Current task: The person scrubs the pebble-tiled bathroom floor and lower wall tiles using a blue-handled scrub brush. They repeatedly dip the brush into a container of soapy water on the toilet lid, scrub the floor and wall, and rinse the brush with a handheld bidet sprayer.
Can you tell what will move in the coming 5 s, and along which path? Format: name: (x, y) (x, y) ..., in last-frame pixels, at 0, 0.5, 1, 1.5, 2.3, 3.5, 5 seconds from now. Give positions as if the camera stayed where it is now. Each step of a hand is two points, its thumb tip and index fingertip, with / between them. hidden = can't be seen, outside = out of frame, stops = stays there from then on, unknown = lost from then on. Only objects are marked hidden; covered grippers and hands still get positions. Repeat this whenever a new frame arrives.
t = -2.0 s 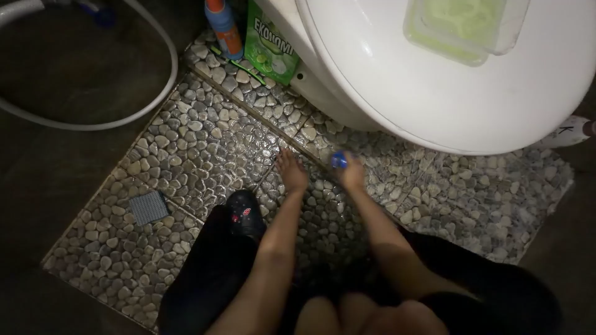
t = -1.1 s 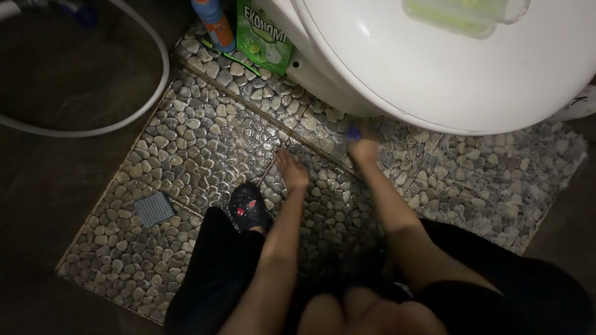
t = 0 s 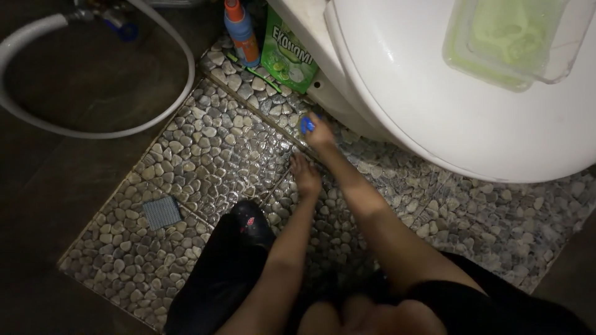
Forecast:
blue-handled scrub brush: (306, 125) (316, 134) (318, 123) (304, 112) (389, 167) outside (554, 7)
left hand: (311, 164)/(299, 152) (306, 159)/(295, 148) (303, 154)/(291, 143) (308, 157)/(297, 142) (330, 151)/(308, 134) (373, 139)/(364, 94) (377, 140)/(369, 94)
right hand: (307, 131)/(309, 116) (312, 143)/(316, 127) (317, 126)/(322, 112) (303, 110)/(306, 101) (397, 161)/(392, 155) outside outside

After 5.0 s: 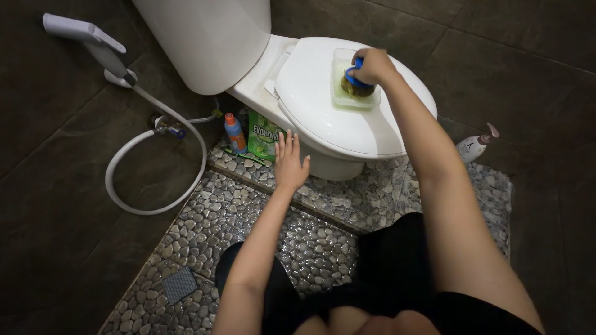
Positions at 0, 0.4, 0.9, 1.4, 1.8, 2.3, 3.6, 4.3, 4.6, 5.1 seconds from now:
blue-handled scrub brush: (357, 79) (351, 80) (348, 82) (346, 81) (347, 81) (345, 81) (341, 74) (356, 57) (345, 82) (350, 64)
right hand: (349, 75)/(356, 63) (343, 83)/(350, 68) (347, 87)/(348, 76) (339, 85)/(351, 70) (339, 84)/(348, 65) (338, 83)/(345, 66) (338, 83)/(339, 67) (350, 57)/(363, 35) (342, 91)/(348, 70) (344, 59)/(360, 44)

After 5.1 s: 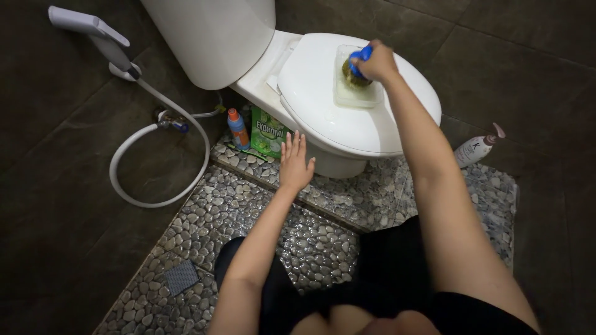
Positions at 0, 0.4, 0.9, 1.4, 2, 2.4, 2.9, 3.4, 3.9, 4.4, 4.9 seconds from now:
blue-handled scrub brush: (359, 66) (366, 58) (353, 77) (380, 49) (372, 55) (385, 48) (390, 47) (387, 49) (368, 52) (225, 157) (234, 178)
left hand: (311, 158)/(300, 134) (313, 158)/(302, 133) (312, 159)/(300, 134) (313, 158)/(302, 133) (313, 157)/(303, 131) (315, 156)/(303, 131) (315, 156)/(304, 131) (314, 154)/(305, 130) (313, 144)/(311, 135) (182, 178)/(172, 171) (177, 178)/(162, 171)
right hand: (352, 61)/(369, 46) (360, 59)/(370, 39) (350, 82)/(355, 66) (390, 36)/(387, 40) (375, 45)/(381, 37) (397, 46)/(387, 47) (404, 46)/(386, 39) (400, 47)/(384, 41) (379, 42)/(376, 43) (227, 157)/(223, 143) (203, 199)/(192, 181)

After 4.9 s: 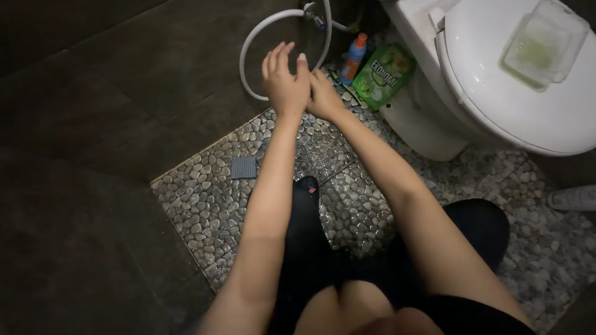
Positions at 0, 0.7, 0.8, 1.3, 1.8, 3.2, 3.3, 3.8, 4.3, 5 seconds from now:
blue-handled scrub brush: (333, 90) (324, 119) (331, 121) (362, 145) (338, 159) stops
gray-blue mesh scouring pad: (243, 167) (243, 167) (243, 167) (243, 167) (243, 167) (243, 167) (243, 167) (229, 154) (237, 134) (315, 156)
left hand: (302, 57)/(292, 44) (332, 62)/(325, 48) (332, 66)/(325, 52) (320, 111)/(314, 110) (317, 126)/(314, 121) (341, 122)/(335, 111) (335, 122)/(329, 111) (244, 145)/(223, 149) (245, 130)/(236, 139) (314, 150)/(313, 146)
right hand: (300, 95)/(300, 73) (322, 119)/(325, 103) (330, 120)/(336, 108) (362, 137)/(372, 136) (330, 154)/(341, 151) (375, 100)/(379, 95) (374, 96)/(377, 90) (319, 114)/(325, 103) (303, 124)/(306, 115) (311, 134)/(310, 133)

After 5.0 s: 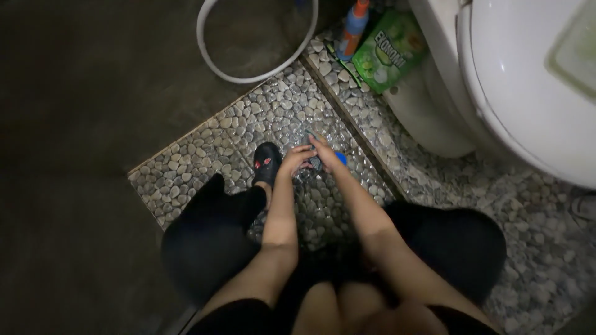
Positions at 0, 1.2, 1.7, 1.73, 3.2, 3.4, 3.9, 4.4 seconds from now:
blue-handled scrub brush: (339, 160) (339, 160) (339, 160) (339, 160) (339, 160) (339, 160) (349, 135) (348, 103)
gray-blue mesh scouring pad: (315, 162) hidden (336, 186) (337, 187) outside stops
left hand: (314, 154)/(313, 148) (317, 170)/(315, 175) (324, 172)/(325, 178) (325, 172)/(326, 177) (352, 118)/(344, 115) (333, 157)/(321, 153) (319, 154)/(312, 148) (321, 135)/(315, 129)
right hand: (311, 136)/(309, 132) (333, 186)/(335, 187) (341, 173)/(330, 175) (342, 172)/(332, 174) (368, 98)/(371, 93) (332, 164)/(341, 154) (348, 132)/(359, 123) (347, 101)/(354, 88)

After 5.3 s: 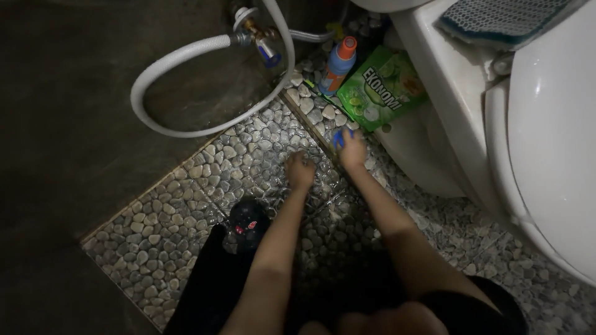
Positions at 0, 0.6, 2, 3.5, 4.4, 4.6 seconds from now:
blue-handled scrub brush: (341, 140) (334, 135) (343, 200) (326, 191) outside outside
left hand: (310, 160)/(304, 151) (302, 150)/(296, 141) (315, 182)/(310, 175) (291, 221)/(294, 205) (485, 218)/(488, 172) (479, 227)/(484, 181)
right hand: (338, 144)/(344, 132) (331, 138)/(335, 127) (344, 201)/(352, 191) (321, 191)/(331, 180) outside outside

